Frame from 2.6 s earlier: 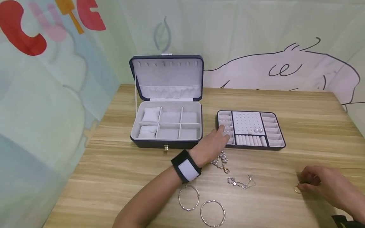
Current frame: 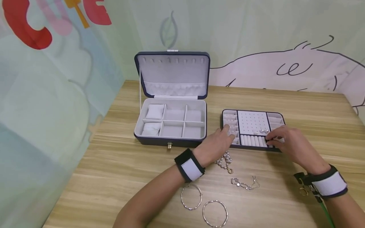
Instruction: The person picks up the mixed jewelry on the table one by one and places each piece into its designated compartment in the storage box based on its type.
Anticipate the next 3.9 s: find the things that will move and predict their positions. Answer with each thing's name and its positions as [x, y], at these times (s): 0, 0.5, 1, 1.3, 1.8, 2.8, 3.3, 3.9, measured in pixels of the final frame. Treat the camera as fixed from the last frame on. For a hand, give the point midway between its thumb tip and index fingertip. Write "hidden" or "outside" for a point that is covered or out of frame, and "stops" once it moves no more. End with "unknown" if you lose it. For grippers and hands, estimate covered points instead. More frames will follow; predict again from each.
thin rose-gold ring: hidden hidden hidden [308, 188] [308, 188] [308, 187] [296, 160] [265, 136]
right hand: [259, 141] [258, 142] [262, 142] [272, 151] [291, 175] [298, 186] [288, 162] [258, 139]

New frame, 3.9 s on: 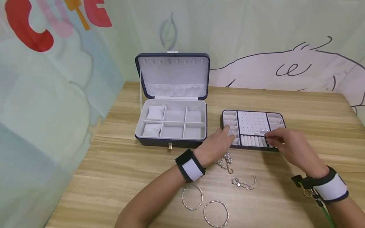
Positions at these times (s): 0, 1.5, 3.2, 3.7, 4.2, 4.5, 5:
thin gold ring: [307, 193] [307, 193] [307, 193] [304, 193] [302, 193] [291, 172] [274, 152]

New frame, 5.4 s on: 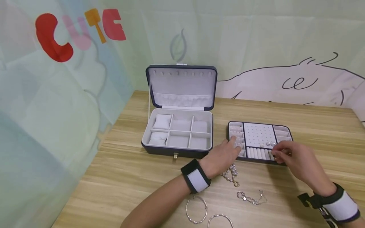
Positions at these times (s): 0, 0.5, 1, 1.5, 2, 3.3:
thin gold ring: [273, 155] [264, 151] [262, 152] [262, 153] [265, 153] [267, 154]
right hand: [264, 152] [255, 149] [253, 149] [253, 149] [258, 146] [285, 143]

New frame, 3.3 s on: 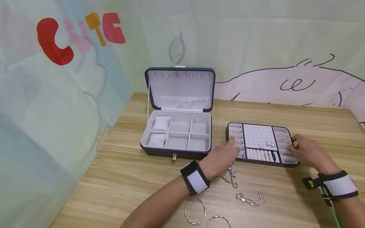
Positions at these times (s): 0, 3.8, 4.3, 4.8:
navy jewelry tray: [262, 144] [299, 149] [303, 150] [303, 150]
left hand: [227, 153] [264, 159] [267, 160] [255, 148]

